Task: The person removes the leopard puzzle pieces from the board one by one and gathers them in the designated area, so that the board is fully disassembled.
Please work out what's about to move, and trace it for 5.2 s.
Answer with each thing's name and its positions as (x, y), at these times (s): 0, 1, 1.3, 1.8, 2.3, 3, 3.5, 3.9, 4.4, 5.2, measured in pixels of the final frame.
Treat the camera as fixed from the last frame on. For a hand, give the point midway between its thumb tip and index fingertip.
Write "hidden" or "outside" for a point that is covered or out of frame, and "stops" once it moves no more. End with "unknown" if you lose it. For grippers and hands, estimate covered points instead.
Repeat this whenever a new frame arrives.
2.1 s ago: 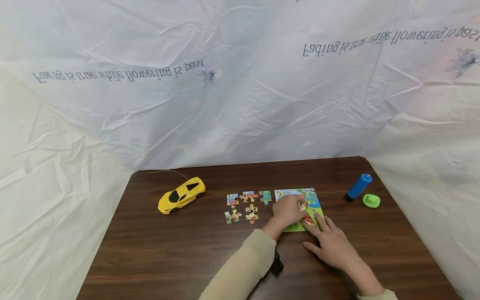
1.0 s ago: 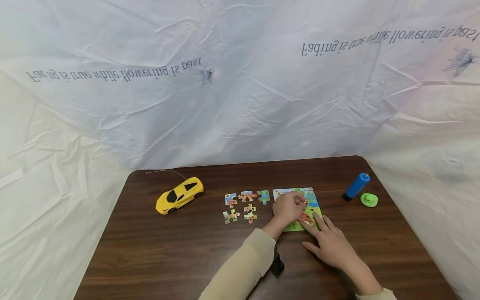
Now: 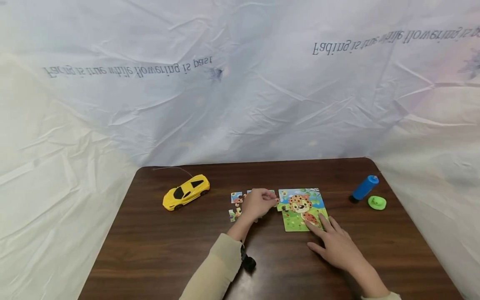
blue-green puzzle edge piece with leopard cheek: (283, 208) (274, 214) hidden hidden hidden hidden hidden hidden (275, 216) (275, 216)
green grass puzzle corner piece: (291, 224) (291, 224) (291, 224) (291, 224) (293, 224) (293, 223) (294, 219) (281, 219) (251, 230) (236, 236)
left hand: (280, 202) (272, 210) (283, 218) (291, 222) (293, 224) (293, 222) (292, 216) (278, 216) (247, 227) (233, 234)

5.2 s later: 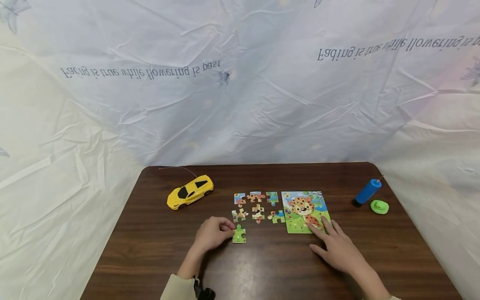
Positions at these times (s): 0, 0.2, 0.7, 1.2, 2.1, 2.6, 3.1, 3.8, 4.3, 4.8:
puzzle edge piece with leopard body: (307, 225) (307, 225) (307, 225) (307, 225) (307, 225) (309, 226) (309, 226) (308, 223) (290, 223) (263, 228)
left hand: (236, 234) (235, 233) (244, 230) (272, 227) (307, 224) (307, 225) (306, 223) (302, 218) (282, 220) (256, 226)
right hand: (311, 238) (311, 238) (316, 235) (324, 237) unknown

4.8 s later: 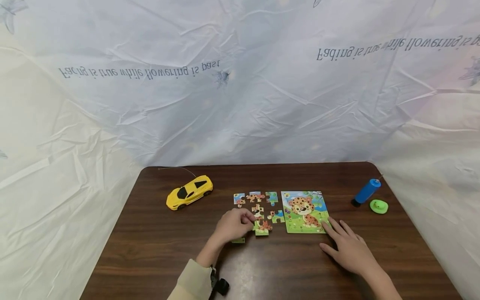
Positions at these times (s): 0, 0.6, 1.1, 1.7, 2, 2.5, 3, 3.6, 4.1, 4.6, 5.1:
left hand: (255, 226) (251, 231) (263, 226) (298, 225) (314, 227) (324, 225) (325, 223) (325, 226) (320, 225) (320, 218) (316, 213)

